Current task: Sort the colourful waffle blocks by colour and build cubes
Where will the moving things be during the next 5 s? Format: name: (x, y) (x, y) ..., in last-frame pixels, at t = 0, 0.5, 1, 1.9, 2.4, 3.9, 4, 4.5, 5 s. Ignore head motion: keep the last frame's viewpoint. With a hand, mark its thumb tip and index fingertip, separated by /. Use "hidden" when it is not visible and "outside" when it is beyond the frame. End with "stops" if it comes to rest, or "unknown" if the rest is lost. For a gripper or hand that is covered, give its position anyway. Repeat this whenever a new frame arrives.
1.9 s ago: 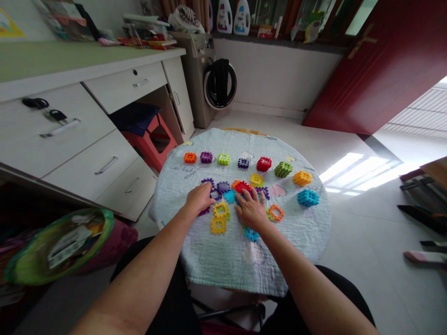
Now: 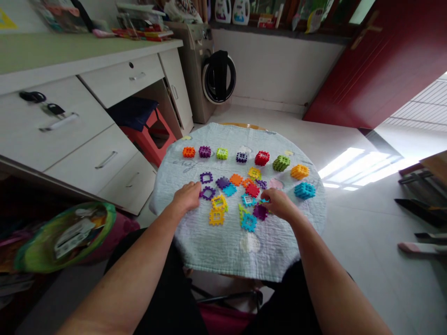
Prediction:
dark purple open waffle tile: (206, 177) (206, 177) (206, 177) (208, 177) (208, 178) (244, 155) stops
dark purple open waffle tile: (207, 193) (207, 193) (207, 193) (208, 173) (208, 174) (246, 150) stops
left hand: (195, 199)/(199, 193) (202, 196)/(202, 189) (202, 194)/(204, 187) (206, 181)/(208, 170) (208, 182)/(207, 173) (239, 160)/(243, 151) stops
right hand: (265, 204)/(262, 201) (259, 207)/(260, 205) (250, 217)/(254, 211) (256, 209)/(257, 206) stops

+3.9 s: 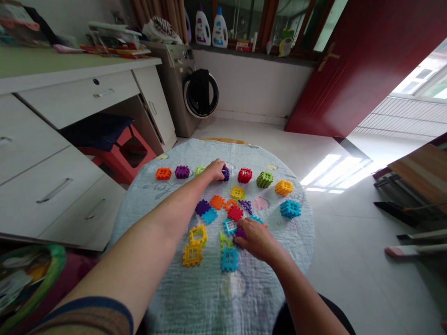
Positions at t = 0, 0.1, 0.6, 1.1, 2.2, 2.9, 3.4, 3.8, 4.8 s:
dark purple solid waffle tile: (203, 207) (203, 207) (203, 207) (203, 207) (203, 207) (199, 208) (209, 224) (211, 229) hidden
magenta solid waffle tile: (240, 237) (240, 237) (240, 237) (240, 237) (240, 237) (238, 236) (225, 224) (218, 228) (221, 237)
left hand: (221, 179)/(225, 169) (220, 179)/(225, 170) (224, 180)/(227, 171) (223, 181)/(227, 167) (196, 216)/(197, 204) (197, 216)/(200, 200) (210, 223)/(215, 216) (212, 224)/(219, 219) (223, 246)/(226, 227)
right hand: (237, 239)/(238, 234) (238, 239)/(238, 233) (238, 239)/(238, 233) (240, 238)/(239, 232) (260, 216)/(255, 214) (239, 242)/(239, 231) (226, 226)/(226, 222) (219, 230)/(222, 227) (249, 210)/(244, 209)

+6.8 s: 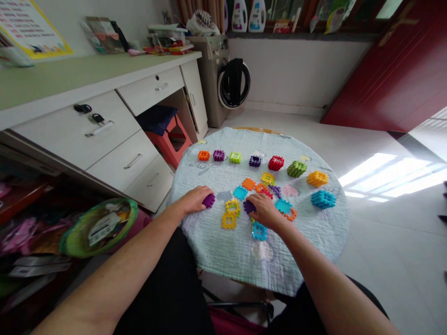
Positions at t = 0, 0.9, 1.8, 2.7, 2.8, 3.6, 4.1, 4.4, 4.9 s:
dark purple solid waffle tile: (249, 207) (249, 207) (249, 207) (249, 207) (249, 207) (271, 158) (255, 157) stops
magenta solid waffle tile: (209, 199) (210, 200) (220, 150) stops
magenta open waffle tile: (209, 203) (210, 204) (221, 153) hidden hidden hidden hidden hidden hidden
left hand: (204, 206)/(215, 196) (207, 207)/(214, 199) (217, 156)/(221, 150) (229, 168)/(233, 151) (230, 179)/(234, 166) (229, 197)/(231, 187) (229, 196)/(231, 187) (228, 197)/(231, 187) (230, 200)/(234, 191)
right hand: (252, 213)/(245, 201) (253, 215)/(246, 201) (257, 210)/(251, 196) (255, 212)/(250, 198) (253, 214)/(248, 201) (269, 165)/(270, 155) (256, 163)/(256, 155) (255, 163)/(255, 156) (280, 179)/(276, 176)

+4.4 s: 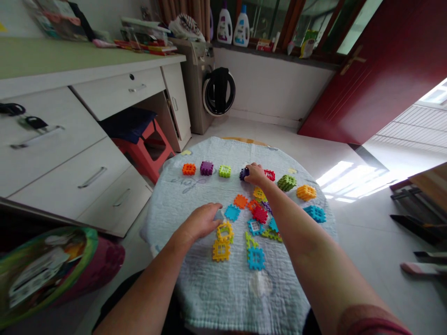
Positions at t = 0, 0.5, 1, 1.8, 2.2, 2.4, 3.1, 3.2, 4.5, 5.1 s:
dark purple lattice waffle tile: (265, 207) (265, 207) (268, 206) (250, 177) (246, 170) (246, 170) stops
yellow open waffle tile: (225, 232) (225, 232) (225, 232) (225, 232) (225, 232) (225, 232) (227, 235) (227, 232) hidden (213, 214)
yellow window waffle tile: (221, 250) (221, 250) (221, 250) (221, 250) (221, 250) (221, 250) (221, 250) (221, 250) (230, 246) (236, 249)
left hand: (220, 221)/(223, 208) (223, 225)/(226, 213) (223, 233)/(228, 223) (221, 230)/(227, 221) (221, 229)/(225, 220) (221, 228)/(224, 219) (221, 230)/(224, 227) (221, 227)/(223, 225) (216, 215)/(226, 209) (233, 258)/(240, 245)
right hand: (246, 178)/(245, 170) (274, 197)/(270, 193) (269, 212)/(270, 204) (252, 182)/(253, 175) (249, 174)/(251, 173) (248, 173)/(252, 171) (267, 262)/(261, 249) (264, 261)/(258, 250) (237, 242)/(233, 237) (263, 227)/(260, 225)

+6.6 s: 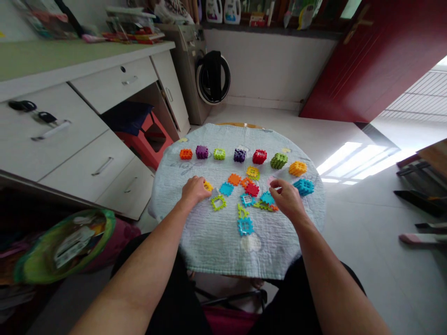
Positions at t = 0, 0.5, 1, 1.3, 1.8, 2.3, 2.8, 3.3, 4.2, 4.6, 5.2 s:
yellow open waffle tile: (207, 188) (211, 182) (237, 208) (238, 208) (238, 205) (240, 200) (238, 203) (238, 202) (288, 169) (300, 165) (300, 166)
yellow window waffle tile: (207, 186) (211, 181) (236, 207) (237, 206) (238, 204) (240, 199) (239, 202) (239, 200) (287, 168) (300, 163) (300, 165)
left hand: (209, 192)/(205, 184) (214, 188)/(212, 180) (239, 217)/(241, 190) (239, 216)/(244, 189) (241, 214)/(245, 189) (242, 199)/(239, 191) (244, 201)/(243, 196) (244, 199)/(242, 196) (244, 199)/(240, 193) (241, 199)/(239, 194) (239, 198)/(238, 194)
right hand: (272, 188)/(270, 187) (268, 192)/(266, 192) (241, 216)/(236, 203) (243, 216)/(239, 202) (243, 213)/(240, 201) (246, 209)/(242, 194) (240, 210)/(236, 195) (241, 209)/(237, 194) (282, 175)/(284, 165) (300, 170)/(301, 159) (299, 167)/(303, 155)

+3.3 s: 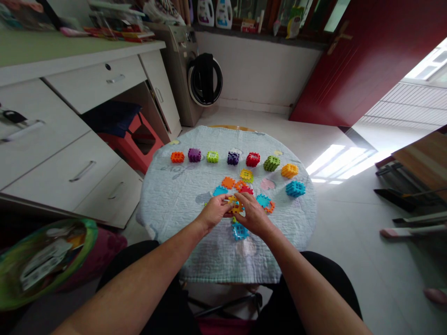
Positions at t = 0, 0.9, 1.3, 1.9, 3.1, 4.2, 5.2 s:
yellow open waffle tile: (233, 207) (280, 173) (292, 168) (291, 169) hidden hidden hidden
yellow window waffle tile: (233, 205) (280, 171) (292, 166) stops
red solid waffle tile: (247, 191) (247, 191) (247, 191) (247, 191) (247, 191) (259, 160) (254, 156)
left hand: (239, 203)/(236, 200) (239, 203)/(234, 197) (236, 203)/(234, 198) (233, 202)/(232, 198) (216, 203)/(218, 195) (207, 209)/(214, 196) (208, 202)/(207, 188)
right hand: (236, 213)/(232, 198) (276, 178)/(277, 167) (292, 172)/(293, 162) (291, 169)/(294, 158) (272, 187)/(271, 182) (260, 168)/(260, 157) (265, 174)/(262, 170)

